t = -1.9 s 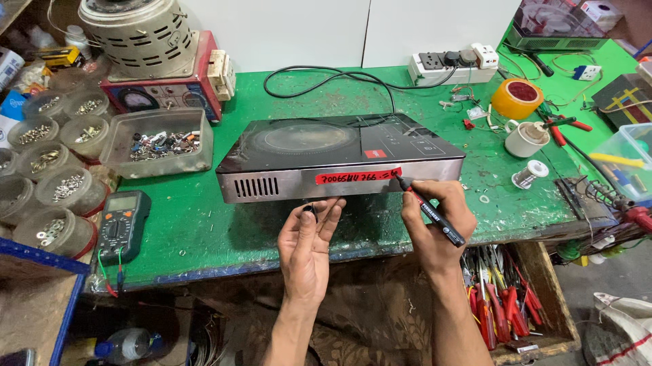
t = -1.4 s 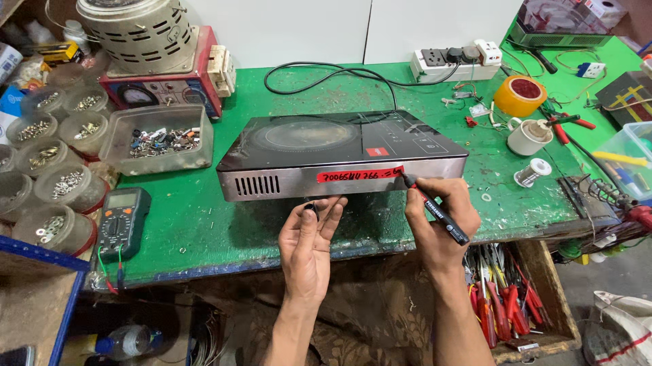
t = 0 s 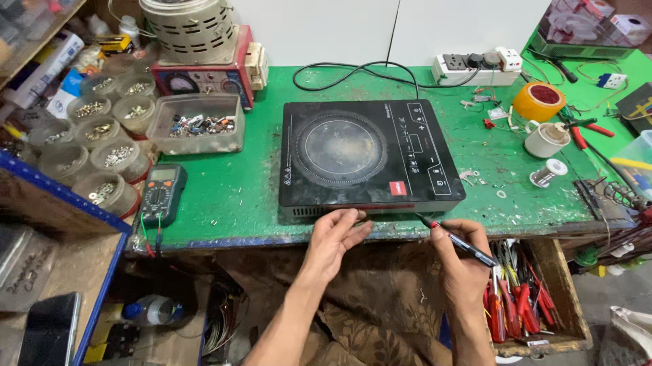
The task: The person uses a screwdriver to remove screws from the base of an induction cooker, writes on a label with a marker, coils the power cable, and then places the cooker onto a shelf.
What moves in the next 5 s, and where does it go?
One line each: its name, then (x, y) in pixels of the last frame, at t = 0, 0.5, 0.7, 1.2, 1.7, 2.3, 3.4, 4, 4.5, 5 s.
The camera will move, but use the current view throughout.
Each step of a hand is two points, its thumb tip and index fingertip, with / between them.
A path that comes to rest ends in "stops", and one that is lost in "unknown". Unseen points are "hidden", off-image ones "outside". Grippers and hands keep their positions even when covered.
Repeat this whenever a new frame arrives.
black marker pen: (461, 243) (421, 247) (410, 252) (349, 193) (204, 122) stops
black marker cap: hidden (362, 234) (367, 246) hidden hidden (182, 128) stops
black power cable with plug: (362, 69) (362, 69) (362, 69) (362, 69) (362, 69) (363, 79) (245, 141) (357, 144) (341, 147) (352, 149)
left hand: (354, 213)/(362, 215) (365, 249)/(370, 231) (368, 261)/(374, 243) (299, 199)/(307, 190) (221, 149)/(214, 121) (258, 215)/(252, 203) (222, 134)/(244, 117) (337, 135)/(364, 142) (313, 114)/(326, 113) (330, 134)/(336, 139)
right hand: (438, 229)/(445, 226) (401, 249)/(401, 243) (388, 259)/(389, 250) (393, 274)/(391, 248) (463, 219)/(459, 211) (466, 70)/(489, 67) outside (382, 40)/(361, 11) (377, 204)/(391, 184) (409, 152)/(401, 152)

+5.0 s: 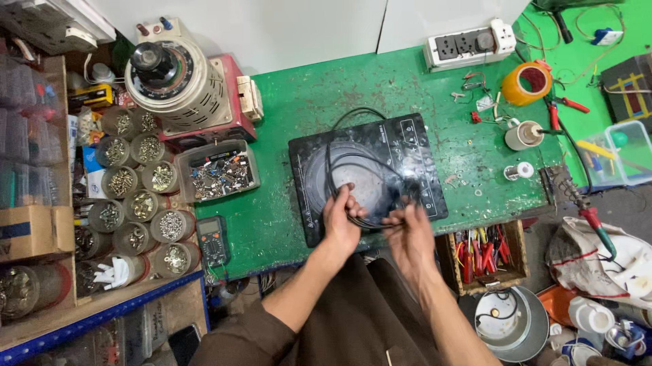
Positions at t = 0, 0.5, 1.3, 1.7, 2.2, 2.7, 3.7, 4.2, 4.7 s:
black power cable with plug: (362, 188) (388, 119) (368, 118) (377, 115) (378, 102) (385, 117) (373, 110) (373, 109) (384, 109)
left hand: (343, 184)/(348, 184) (364, 118)/(361, 118) (345, 114)/(358, 118) (363, 121)/(358, 122) (358, 118)/(379, 125) (361, 106)/(369, 110) (368, 97)/(359, 94) (373, 92)/(369, 102) (368, 108)/(374, 119)
right hand: (411, 204)/(404, 201) (394, 83)/(393, 80) (361, 111)/(356, 91) (356, 119)/(364, 117) (376, 119)/(370, 118) (418, 181)/(408, 163) (378, 89)/(367, 92) (374, 98)/(384, 97) (364, 135)/(373, 124)

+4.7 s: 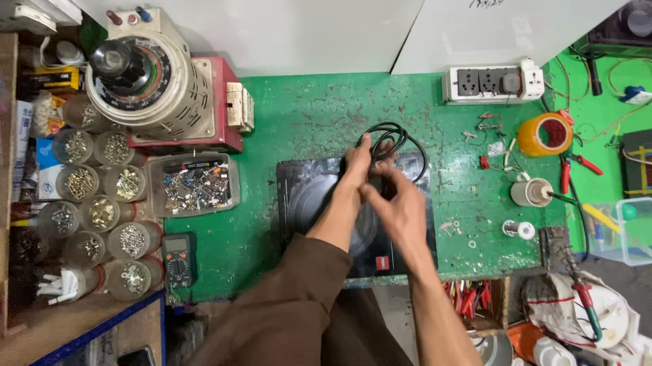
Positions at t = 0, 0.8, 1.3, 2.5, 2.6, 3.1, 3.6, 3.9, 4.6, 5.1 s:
black induction cooker with red label: (357, 217) (357, 217) (361, 222) outside outside outside hidden hidden hidden hidden
black power cable with plug: (389, 148) (359, 182) (341, 175) outside outside outside hidden hidden hidden hidden
left hand: (372, 135)/(377, 145) (351, 179)/(341, 153) (336, 171)/(335, 145) outside outside unknown
right hand: (361, 184)/(374, 169) (348, 240)/(348, 216) (417, 282)/(417, 281) outside outside outside unknown

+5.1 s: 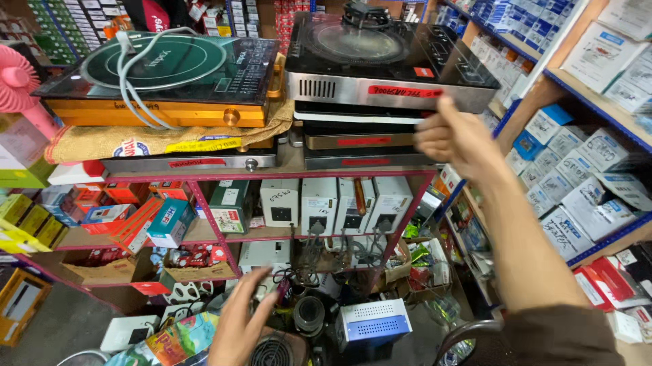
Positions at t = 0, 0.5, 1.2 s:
left hand: (276, 291)/(272, 265) (333, 141)/(295, 119) (330, 142)/(292, 112)
right hand: (443, 100)/(421, 125) (466, 133)/(467, 124) (471, 130)/(458, 139)

